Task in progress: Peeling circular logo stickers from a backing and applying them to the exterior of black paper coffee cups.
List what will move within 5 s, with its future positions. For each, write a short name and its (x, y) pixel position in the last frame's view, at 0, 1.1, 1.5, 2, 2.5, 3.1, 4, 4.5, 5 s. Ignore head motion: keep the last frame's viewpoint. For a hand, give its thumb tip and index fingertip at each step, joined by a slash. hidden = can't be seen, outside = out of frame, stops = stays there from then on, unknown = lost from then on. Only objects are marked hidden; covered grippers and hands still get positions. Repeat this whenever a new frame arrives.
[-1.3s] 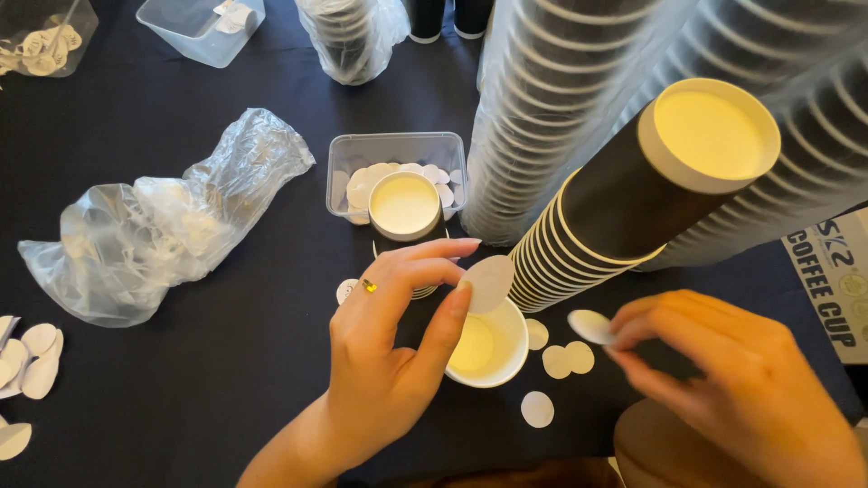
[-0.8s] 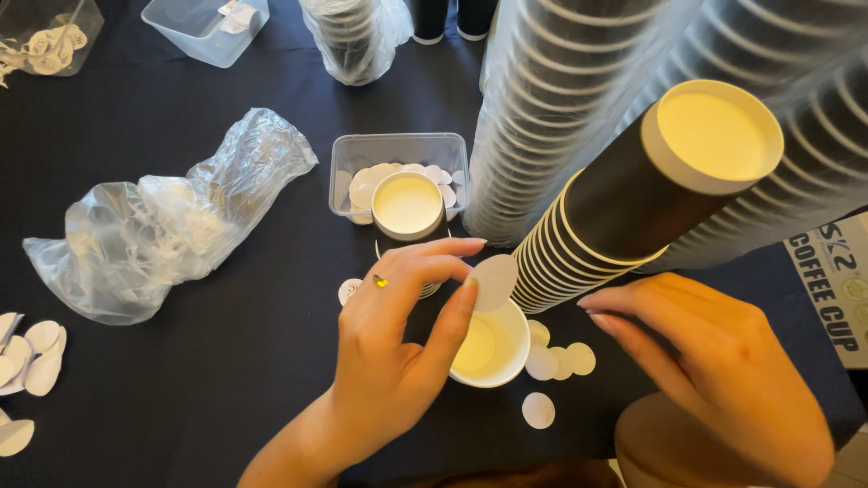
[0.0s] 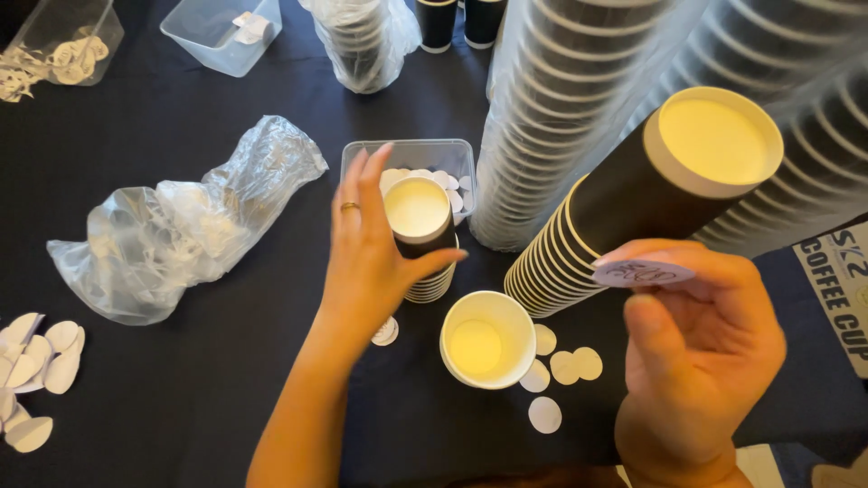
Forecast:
black paper coffee cup: (420, 225) (441, 262) (492, 254) (457, 288) (435, 248) (477, 277) (492, 282) (490, 274) (487, 273)
round white logo sticker: (643, 274) (697, 275) (726, 276) (641, 244) (589, 247) (588, 288) (575, 296) (567, 304) (569, 340)
left hand: (461, 253)/(387, 152) (425, 307)/(445, 209) (428, 288)/(407, 169) (412, 369)/(352, 178) (473, 285)/(428, 206) (482, 287)/(461, 208) (493, 299)/(471, 213) (494, 296)/(464, 209) (482, 292)/(449, 204)
right hand: (639, 301)/(656, 267) (436, 309)/(470, 220) (543, 325)/(723, 279) (525, 352)/(632, 259) (593, 320)/(597, 238) (582, 305)/(589, 231) (586, 300)/(609, 264) (592, 312)/(603, 297) (583, 338)/(586, 333)

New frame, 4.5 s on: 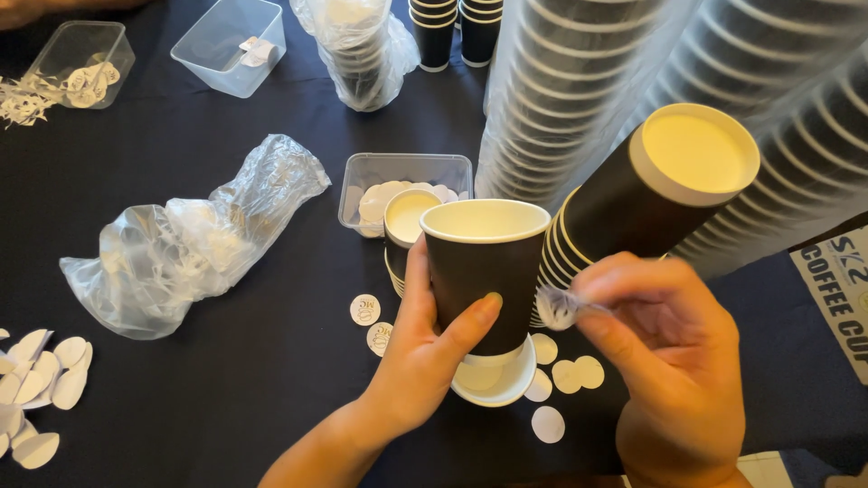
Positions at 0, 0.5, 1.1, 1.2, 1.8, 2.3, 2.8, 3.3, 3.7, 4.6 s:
black paper coffee cup: (486, 277) (484, 276) (494, 282) (498, 284) (506, 288) (502, 288) (507, 302) (517, 315) (508, 318) (498, 293)
round white logo sticker: (560, 306) (562, 339) (519, 334) (523, 334) (521, 338) (518, 333) (515, 350) (524, 340) (521, 322) (500, 298)
left hand: (491, 299)/(461, 219) (479, 296)/(447, 214) (483, 300)/(457, 219) (487, 307)/(458, 221) (527, 341)/(465, 220) (507, 317)/(452, 222) (494, 331)/(461, 229) (515, 340)/(479, 228) (526, 353)/(438, 218) (490, 310)/(455, 240)
right hand: (584, 313)/(594, 299) (574, 337)/(578, 332) (530, 332)/(593, 276) (537, 333)/(614, 283) (537, 338)/(616, 291) (532, 331)/(616, 294) (570, 353)/(604, 238) (555, 308)/(549, 222) (553, 275)/(540, 222) (516, 310)/(548, 212)

